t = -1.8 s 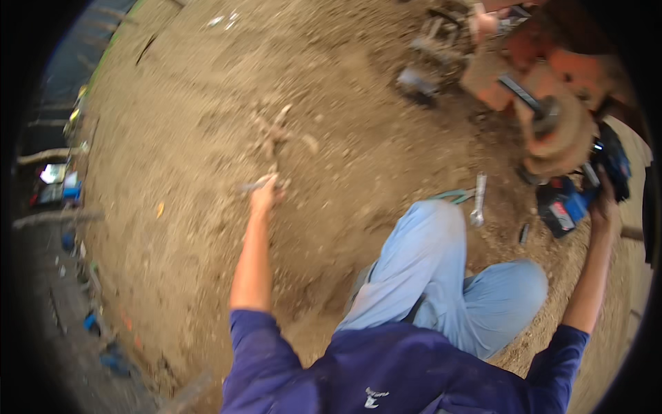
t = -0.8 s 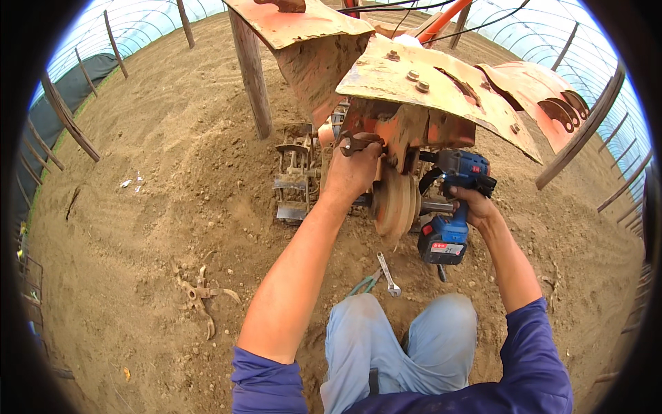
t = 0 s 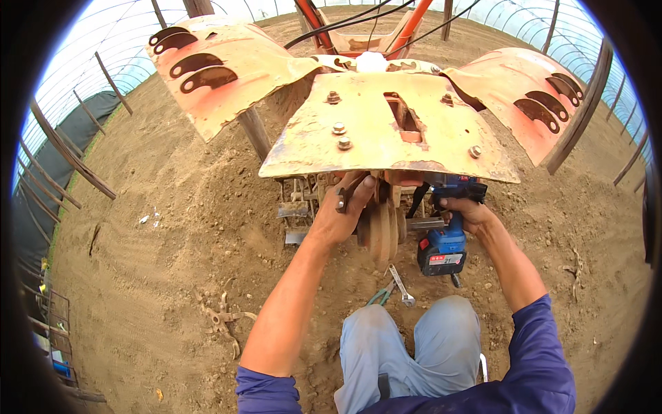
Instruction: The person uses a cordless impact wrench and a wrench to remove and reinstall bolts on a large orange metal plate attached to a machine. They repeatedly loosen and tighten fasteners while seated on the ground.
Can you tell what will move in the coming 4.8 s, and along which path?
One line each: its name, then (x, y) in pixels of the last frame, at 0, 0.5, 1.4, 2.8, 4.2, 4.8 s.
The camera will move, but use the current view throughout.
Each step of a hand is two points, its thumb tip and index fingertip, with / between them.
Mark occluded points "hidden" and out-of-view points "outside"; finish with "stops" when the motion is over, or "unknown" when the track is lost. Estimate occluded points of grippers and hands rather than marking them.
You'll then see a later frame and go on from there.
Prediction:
silver combination wrench: (349, 193) (354, 210) (352, 202) (348, 198) (329, 187) (330, 180)
left hand: (366, 177)/(362, 171) (363, 191)/(360, 192) (372, 189)/(362, 178) (363, 183)/(364, 173) (344, 176)/(353, 165) (334, 172)/(346, 159)
right hand: (440, 203)/(438, 192) (430, 208)/(428, 204) (435, 204)/(433, 198) (440, 207)/(439, 196) (441, 206)/(438, 198) (443, 204)/(439, 192)

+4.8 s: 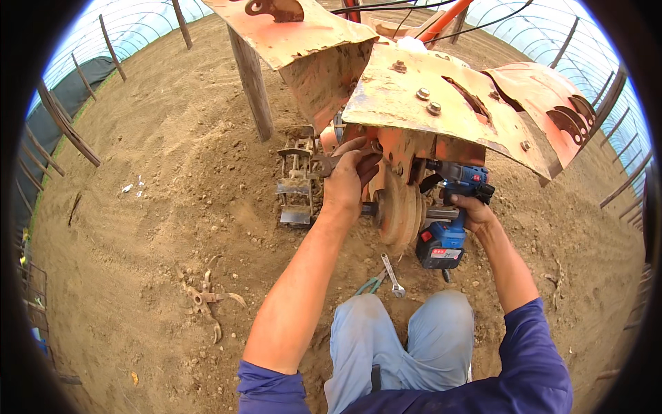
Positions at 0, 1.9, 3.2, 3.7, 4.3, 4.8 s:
blue cordless impact wrench: (453, 207) (463, 205) (466, 231) (486, 273) (490, 293) (487, 286)
silver combination wrench: (346, 158) (234, 342) (252, 336) stops
left hand: (355, 150)/(366, 139) (241, 340)/(235, 337) (286, 236)/(283, 225) (405, 166)/(398, 164) (398, 145)/(389, 147) (437, 152)/(439, 155)
right hand: (450, 198)/(446, 185) (461, 192)/(458, 184) (457, 226)/(451, 218) (482, 268)/(480, 264) (488, 286)/(485, 281) (483, 278)/(482, 275)

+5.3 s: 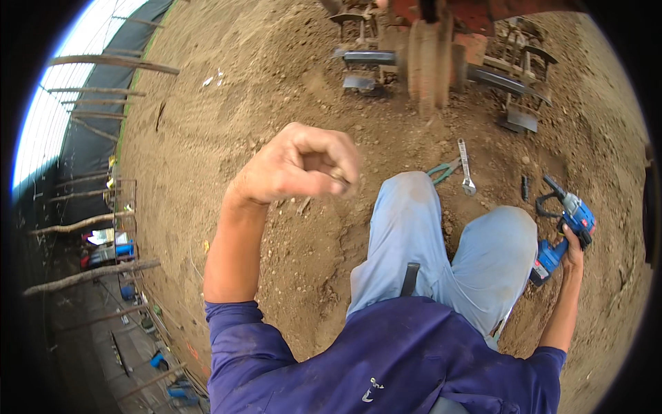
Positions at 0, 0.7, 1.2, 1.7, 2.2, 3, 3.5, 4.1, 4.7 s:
blue cordless impact wrench: (567, 230) (560, 199) (564, 198) (561, 202) (549, 206) (385, 175) stops
silver combination wrench: (303, 205) (303, 205) (305, 198) (274, 201) (291, 183) (458, 182) (555, 130) (553, 128) (469, 187)
small rusty nut: hidden hidden hidden hidden hidden hidden (527, 94) (520, 97) (456, 184)
left hand: (334, 193)/(347, 180) (295, 207)/(296, 203) (308, 208)/(305, 204) (281, 203)/(283, 200) (299, 192)/(301, 189) (416, 147)/(445, 175) (484, 154)/(503, 116) (496, 64)/(520, 71) (448, 183)/(453, 175)
right hand: (563, 225)/(560, 220) (562, 212)/(562, 205) (565, 209)/(563, 202) (560, 215)/(559, 211) (548, 220)/(548, 225) (475, 206)/(463, 176) (547, 157)/(554, 122) (550, 163)/(546, 127) (500, 197)/(484, 186)

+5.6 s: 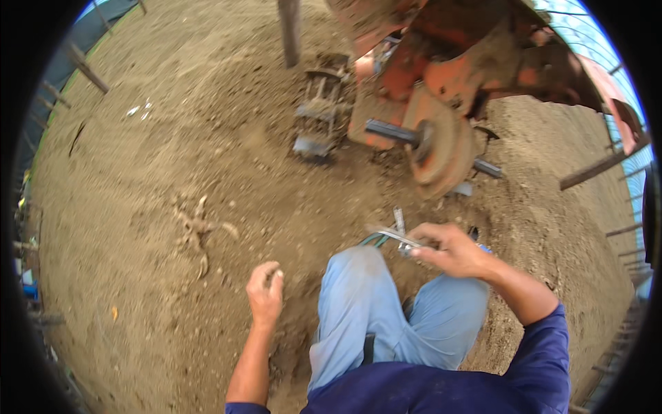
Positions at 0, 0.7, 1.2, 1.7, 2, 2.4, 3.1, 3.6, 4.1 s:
blue cordless impact wrench: (481, 246) (481, 246) (481, 246) (481, 246) (542, 262) (532, 267) (567, 263) (508, 195) (523, 196)
silver combination wrench: (396, 236) (404, 142) (439, 109) (413, 129) (413, 135) (390, 144) (399, 138) stops
left hand: (279, 273)/(275, 263) (397, 157)/(401, 123) (427, 121)/(415, 119) (433, 116)/(428, 126) (436, 118)/(436, 122) (427, 113)/(412, 88) (428, 118)/(421, 114) (427, 122)/(420, 106) (432, 125)/(421, 100)
right hand: (416, 254)/(411, 241) (479, 248)/(473, 233) (490, 272)/(489, 265) (479, 267)/(479, 260) (478, 255)/(481, 251) (466, 269)/(477, 265) (486, 267)/(489, 258) (510, 195)/(509, 183) (508, 183)/(505, 179)

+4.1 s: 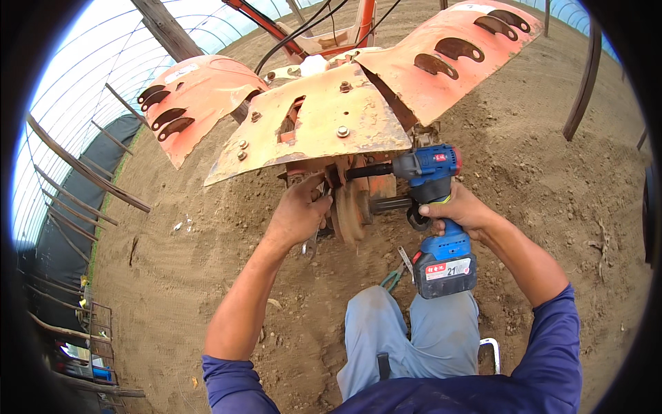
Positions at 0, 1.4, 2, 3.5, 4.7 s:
blue cordless impact wrench: (437, 209) (432, 190) (429, 203) stops
silver combination wrench: (313, 223) (326, 219) (329, 222) (313, 231) (297, 199)
left hand: (327, 200)/(325, 180) (330, 197)/(330, 173) (334, 195)/(333, 175) (318, 195)/(318, 178) (305, 183)/(321, 173)
right hand: (420, 204)/(423, 200) (413, 191)/(420, 181) (414, 194)/(422, 193) (419, 190)/(429, 189) (419, 191)/(430, 191)

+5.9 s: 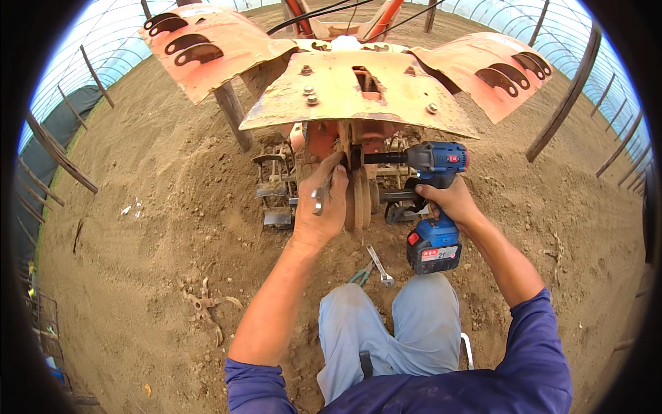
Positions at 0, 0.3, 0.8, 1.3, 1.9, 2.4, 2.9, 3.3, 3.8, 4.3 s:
silver combination wrench: (325, 186) (316, 183) (312, 185) (319, 191) (322, 193) (320, 192) (323, 192) (320, 192) (304, 181) (316, 183)

